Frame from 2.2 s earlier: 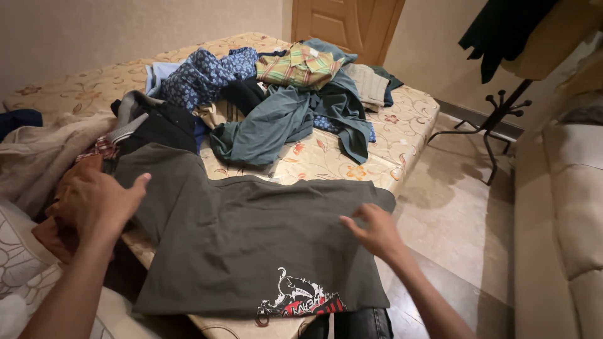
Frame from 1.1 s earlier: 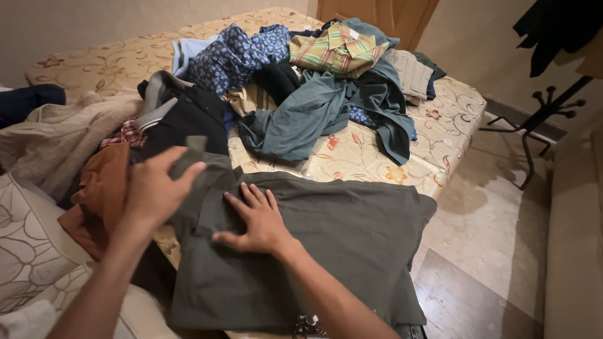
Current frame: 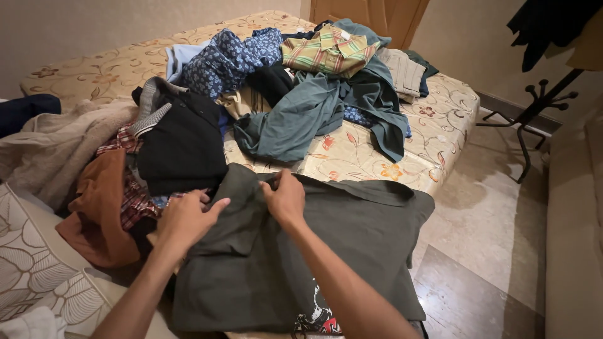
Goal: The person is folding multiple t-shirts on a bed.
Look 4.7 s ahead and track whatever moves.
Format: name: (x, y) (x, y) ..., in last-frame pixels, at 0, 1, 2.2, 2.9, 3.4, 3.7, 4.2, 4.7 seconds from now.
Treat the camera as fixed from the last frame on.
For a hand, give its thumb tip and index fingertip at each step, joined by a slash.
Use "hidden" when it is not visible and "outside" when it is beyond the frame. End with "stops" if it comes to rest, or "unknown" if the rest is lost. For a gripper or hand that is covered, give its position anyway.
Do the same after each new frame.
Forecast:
dark olive graphic t-shirt: (301, 252) (310, 254) (335, 248) (334, 219) (335, 215) (343, 221) (344, 218) (339, 229)
left hand: (224, 201)/(204, 199) (248, 212)/(234, 189) (281, 213)/(267, 209) (273, 207)/(246, 222) (275, 265)/(257, 242) (269, 265)/(258, 224) (263, 262)/(246, 235) (263, 296)/(269, 259)
right hand: (261, 183)/(278, 179) (260, 204)/(265, 195) (314, 217)/(327, 192) (314, 199)/(325, 170) (315, 219)/(327, 189) (273, 299)/(279, 239) (318, 246)/(302, 226) (324, 316)/(299, 278)

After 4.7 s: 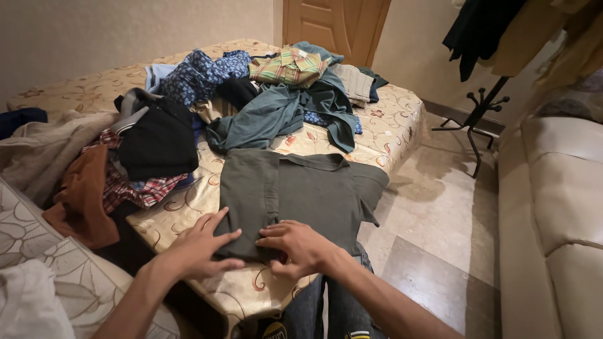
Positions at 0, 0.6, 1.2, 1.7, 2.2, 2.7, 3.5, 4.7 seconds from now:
dark olive graphic t-shirt: (294, 203) (293, 204) (296, 203) (300, 203) (283, 212) (292, 201) (282, 201) (268, 196)
left hand: (231, 260)/(236, 231) (275, 209)/(258, 187) (312, 171)/(293, 156) (318, 177)/(299, 154) (333, 183)/(314, 171) (334, 179)/(321, 176) (322, 174)/(316, 166) (286, 168)/(278, 169)
right hand: (278, 265)/(258, 239) (294, 216)/(295, 193) (311, 167)/(315, 150) (332, 171)/(336, 159) (371, 194)/(355, 209) (379, 155)/(377, 155) (333, 188)/(336, 175) (281, 197)/(285, 187)

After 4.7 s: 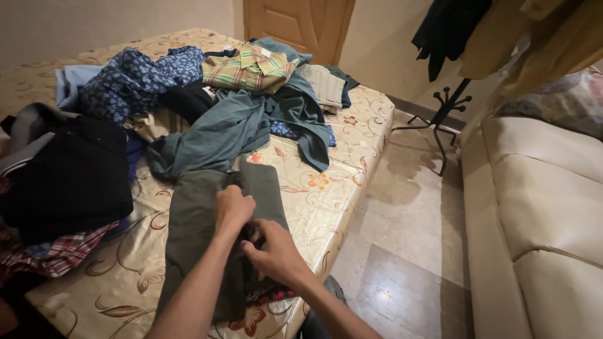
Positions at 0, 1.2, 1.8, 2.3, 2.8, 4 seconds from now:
dark olive graphic t-shirt: (228, 237) (224, 237) (207, 239) (218, 225) (221, 260) (221, 257)
left hand: (250, 195)/(241, 196) (235, 226)/(223, 219) (216, 320)/(231, 281) (203, 308)/(222, 235) (184, 236)/(202, 225) (194, 230)/(176, 210)
right hand: (243, 245)/(248, 228) (276, 292)/(274, 286) (253, 331)/(247, 283) (260, 273)/(250, 259) (263, 227)/(253, 214) (242, 225)/(254, 199)

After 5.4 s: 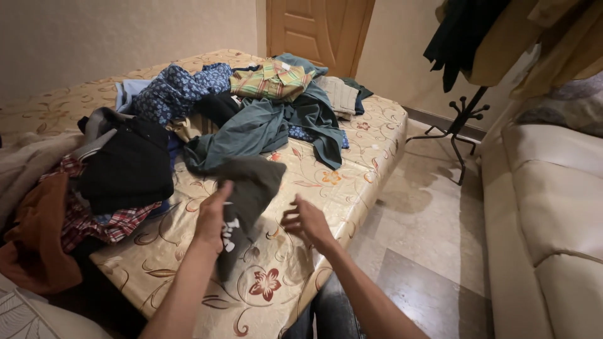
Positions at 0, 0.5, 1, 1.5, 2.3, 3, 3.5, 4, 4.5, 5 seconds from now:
dark olive graphic t-shirt: (243, 205) (237, 205) (254, 216) (255, 211) (254, 214) (254, 213) (255, 211) (254, 217) (251, 215) (239, 227)
left hand: (230, 190)/(239, 196) (167, 209)/(190, 197) (226, 198)/(224, 193) (236, 197)/(220, 187) (222, 200)/(220, 198) (219, 187)/(217, 187) (262, 207)/(255, 188) (240, 205)/(219, 188) (222, 208)/(198, 219) (217, 213)/(196, 214)
right hand: (303, 195)/(291, 204) (277, 206)/(278, 196) (282, 203)/(299, 189) (290, 185)/(292, 182) (287, 192)/(290, 187) (290, 187)/(292, 181) (267, 209)/(276, 191) (268, 208)/(293, 185) (282, 212)/(306, 209) (272, 209)/(284, 206)

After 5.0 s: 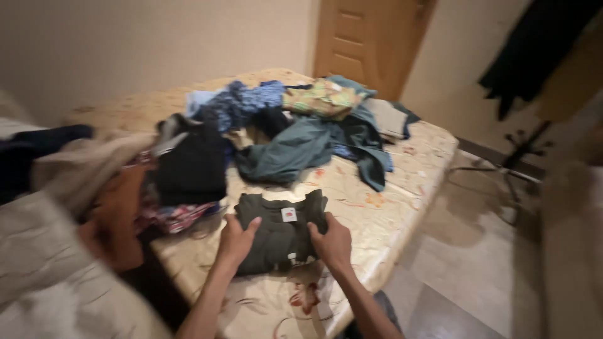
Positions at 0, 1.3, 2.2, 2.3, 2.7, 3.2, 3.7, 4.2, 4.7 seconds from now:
dark olive graphic t-shirt: (281, 234) outside outside outside (19, 292) (19, 292) (19, 292) hidden hidden
rust orange t-shirt: (115, 217) (115, 217) (115, 217) (115, 217) (108, 216) (93, 192) (240, 200) (283, 202) (296, 209)
left hand: (258, 219)/(238, 217) outside outside outside (118, 211)/(97, 204) (98, 191)/(87, 196) (210, 173)/(222, 173) (246, 187)/(240, 183) (299, 194)/(306, 191)
right hand: (310, 220)/(322, 219) (51, 310)/(71, 289) outside/(27, 280) (67, 311)/(86, 265) (210, 257)/(222, 231) (212, 245)/(223, 228) (272, 212)/(266, 208) (304, 186)/(292, 177) (316, 180)/(310, 161)

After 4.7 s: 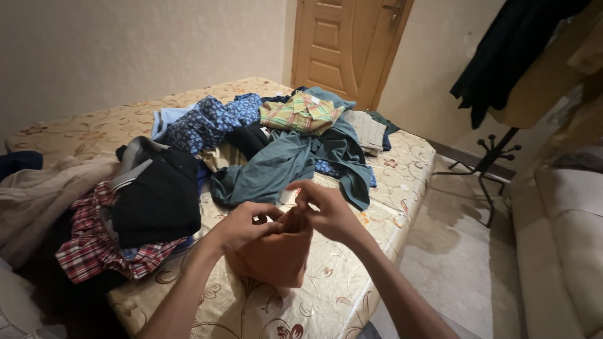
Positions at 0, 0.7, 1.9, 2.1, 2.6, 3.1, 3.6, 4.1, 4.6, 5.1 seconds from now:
rust orange t-shirt: (273, 250) (270, 217) (261, 193) (283, 178) (291, 152) (288, 198) (310, 179) (312, 180) (320, 148) (278, 178)
left hand: (278, 226)/(285, 222) (283, 156)/(284, 152) (157, 68)/(158, 75) (179, 36)/(162, 72) outside/(143, 14) (228, 47)/(224, 71) (269, 80)/(299, 78) (280, 77)/(304, 78) (203, 70)/(220, 70) (173, 36)/(179, 64)
right hand: (296, 212)/(288, 192) (288, 175)/(291, 165) (400, 101)/(388, 86) (421, 60)/(413, 68) outside (350, 84)/(333, 89) (339, 46)/(330, 45) (318, 27)/(304, 29) (411, 3)/outside (388, 49)/(387, 59)

